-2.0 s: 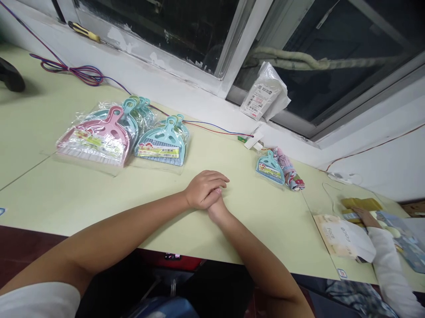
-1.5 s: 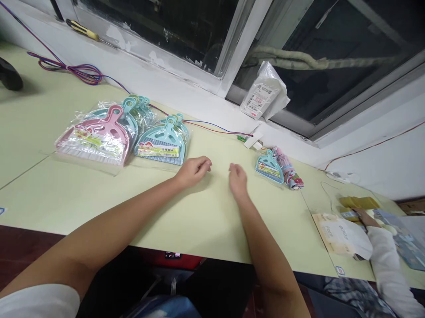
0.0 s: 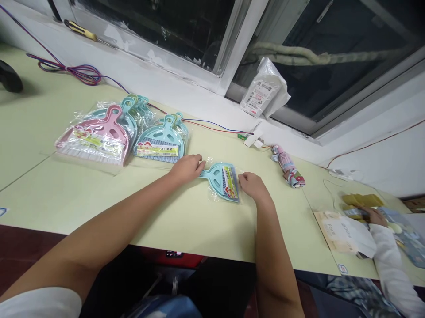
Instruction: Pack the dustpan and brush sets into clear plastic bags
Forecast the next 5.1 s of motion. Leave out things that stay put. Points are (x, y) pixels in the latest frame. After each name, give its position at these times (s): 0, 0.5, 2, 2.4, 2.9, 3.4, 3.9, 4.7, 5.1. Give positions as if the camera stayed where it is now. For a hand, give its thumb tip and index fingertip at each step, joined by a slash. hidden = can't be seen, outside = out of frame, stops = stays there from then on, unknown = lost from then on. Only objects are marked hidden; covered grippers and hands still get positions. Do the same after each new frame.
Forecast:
small light blue dustpan: (223, 180) (220, 180) (220, 177) (221, 177) (223, 176) (240, 170) (260, 165) (256, 166) (253, 165)
small light blue brush: (220, 178) (217, 178) (217, 175) (217, 175) (219, 174) (237, 167) (258, 161) (254, 162) (251, 161)
colorful paper label: (228, 181) (226, 181) (227, 177) (227, 177) (228, 176) (246, 171) (263, 168) (259, 168) (255, 168)
clear plastic bag: (222, 181) (221, 181) (219, 178) (218, 178) (214, 176) (208, 168) (222, 171) (224, 166) (228, 155)
left hand: (205, 162)/(201, 165) (210, 169)/(202, 172) (207, 160)/(204, 165) (208, 162)/(205, 166) (199, 158)/(199, 162) (193, 148)/(192, 153) (209, 162)/(212, 150) (222, 164)/(214, 147) (227, 153)/(222, 144)
right hand: (240, 176)/(238, 182) (234, 175)/(234, 180) (234, 166)/(226, 166) (234, 166)/(227, 166) (235, 167)/(229, 167) (247, 170)/(246, 166) (263, 169)/(262, 164) (261, 170)/(261, 165) (258, 168)/(258, 164)

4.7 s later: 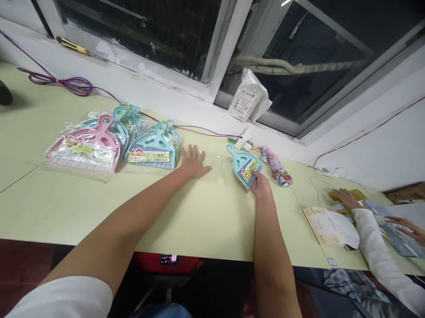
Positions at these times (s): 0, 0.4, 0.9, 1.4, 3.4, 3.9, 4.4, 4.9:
small light blue dustpan: (246, 168) (242, 167) (207, 167) (192, 160) (206, 188) (203, 188) (198, 197) (200, 197)
small light blue brush: (243, 164) (240, 164) (206, 164) (190, 158) (205, 185) (203, 185) (201, 190) (202, 190)
colorful paper label: (249, 170) (246, 170) (220, 171) (230, 166) stops
clear plastic bag: (215, 169) (218, 158) (214, 159) (210, 160) stops
left hand: (214, 168)/(205, 152) (217, 157)/(213, 148) (200, 153)/(198, 155) (180, 150)/(180, 149) (201, 173)/(200, 170) (199, 169)/(199, 166) (201, 172)/(201, 170) (203, 174)/(201, 173)
right hand: (252, 171)/(251, 167) (248, 170)/(248, 166) (221, 170)/(219, 166) (238, 166)/(244, 162) unknown

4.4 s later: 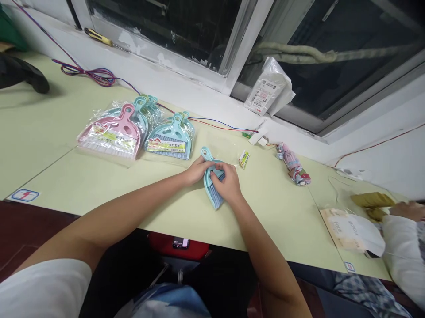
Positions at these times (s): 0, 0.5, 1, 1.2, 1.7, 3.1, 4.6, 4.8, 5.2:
small light blue dustpan: (212, 186) (214, 186) (217, 191) (216, 194) (220, 197) (211, 163) (213, 180) stops
small light blue brush: (215, 180) (216, 180) (220, 187) (223, 190) (231, 187) (248, 185) stops
left hand: (217, 163)/(216, 161) (218, 165)/(216, 164) (220, 168)/(224, 167) (222, 170)/(225, 169) (222, 169)/(223, 170) (195, 140)/(198, 145) (188, 132)/(186, 137) (182, 132)/(175, 143) (185, 135)/(178, 146)
right hand: (214, 173)/(215, 166) (216, 172)/(218, 169) (218, 176)/(221, 175) (220, 177)/(224, 176) (228, 176)/(227, 172) (248, 178)/(252, 176) (264, 163)/(266, 160) unknown

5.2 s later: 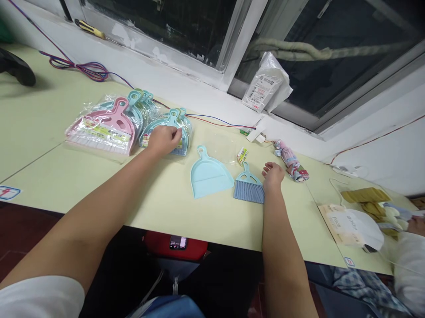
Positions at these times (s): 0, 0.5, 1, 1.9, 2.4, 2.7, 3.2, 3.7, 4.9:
small light blue dustpan: (211, 176) (211, 176) (211, 176) (211, 176) (211, 176) (211, 176) (210, 175) (218, 191) (212, 190)
small light blue brush: (248, 183) (248, 183) (248, 183) (248, 183) (248, 183) (247, 184) (247, 177) (224, 186) (212, 185)
left hand: (181, 130)/(174, 142) (182, 131)/(175, 142) (182, 132)/(175, 143) (182, 132)/(175, 143) (185, 133)/(178, 143) (186, 135)/(179, 144) (198, 152)/(199, 144) (208, 156)/(206, 150) (208, 163)/(208, 163)

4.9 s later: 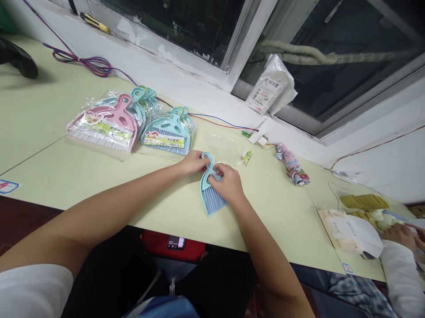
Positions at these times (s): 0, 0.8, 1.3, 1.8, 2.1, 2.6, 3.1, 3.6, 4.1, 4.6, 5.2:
small light blue dustpan: (213, 191) (211, 184) (212, 185) (213, 182) (211, 176) (216, 171) (214, 170) (214, 169) (214, 166) (218, 159) (238, 154)
small light blue brush: (213, 186) (211, 180) (211, 180) (212, 178) (210, 172) (214, 166) (213, 167) (213, 164) (212, 163) (216, 156) (236, 150)
colorful paper label: (247, 157) (248, 156) (250, 157) (231, 159) (218, 164) (216, 164) (221, 168) (216, 167) (215, 168) (218, 160) (241, 155)
left hand: (210, 164)/(210, 164) (210, 157)/(205, 159) (209, 158)/(206, 159) (207, 155)/(203, 157) (205, 151)/(202, 151) (207, 151)/(204, 150) (209, 159)/(204, 154) (208, 156)/(204, 150) (214, 166)/(204, 149) (214, 159)/(202, 145) (210, 146)/(209, 146)
right hand: (214, 176)/(213, 171) (243, 165)/(242, 160) (247, 164)/(245, 160) (236, 164)/(232, 161) (215, 176)/(209, 175) (212, 175)/(205, 174) (214, 178)/(210, 178) (209, 178)/(202, 177) (225, 167)/(223, 166) (223, 160)/(221, 161) (244, 158)/(242, 157)

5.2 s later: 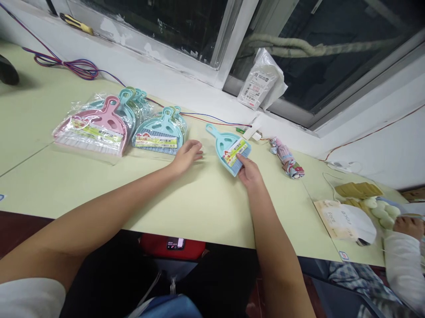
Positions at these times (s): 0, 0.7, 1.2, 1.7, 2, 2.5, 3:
small light blue dustpan: (232, 151) (250, 164) (248, 169) (244, 169) (238, 169) (236, 166) (233, 165)
small light blue brush: (229, 148) (247, 162) (245, 167) (241, 168) (235, 167) (232, 164) (229, 162)
colorful paper label: (234, 152) (253, 162) (253, 167) (248, 167) (241, 167) (241, 165) (238, 163)
clear plastic bag: (211, 150) (215, 154) (219, 159) (218, 162) (218, 166) (217, 166) (216, 163)
left hand: (202, 145)/(201, 145) (207, 165)/(206, 169) (202, 169)/(203, 170) (202, 160)/(202, 147) (203, 161)/(203, 151) (201, 157)/(205, 148) (207, 155)/(201, 150)
right hand: (237, 155)/(236, 154) (256, 166)/(257, 165) (255, 170)/(254, 169) (251, 169)/(249, 168) (245, 169)/(243, 167) (244, 167)/(242, 165) (241, 165)/(239, 164)

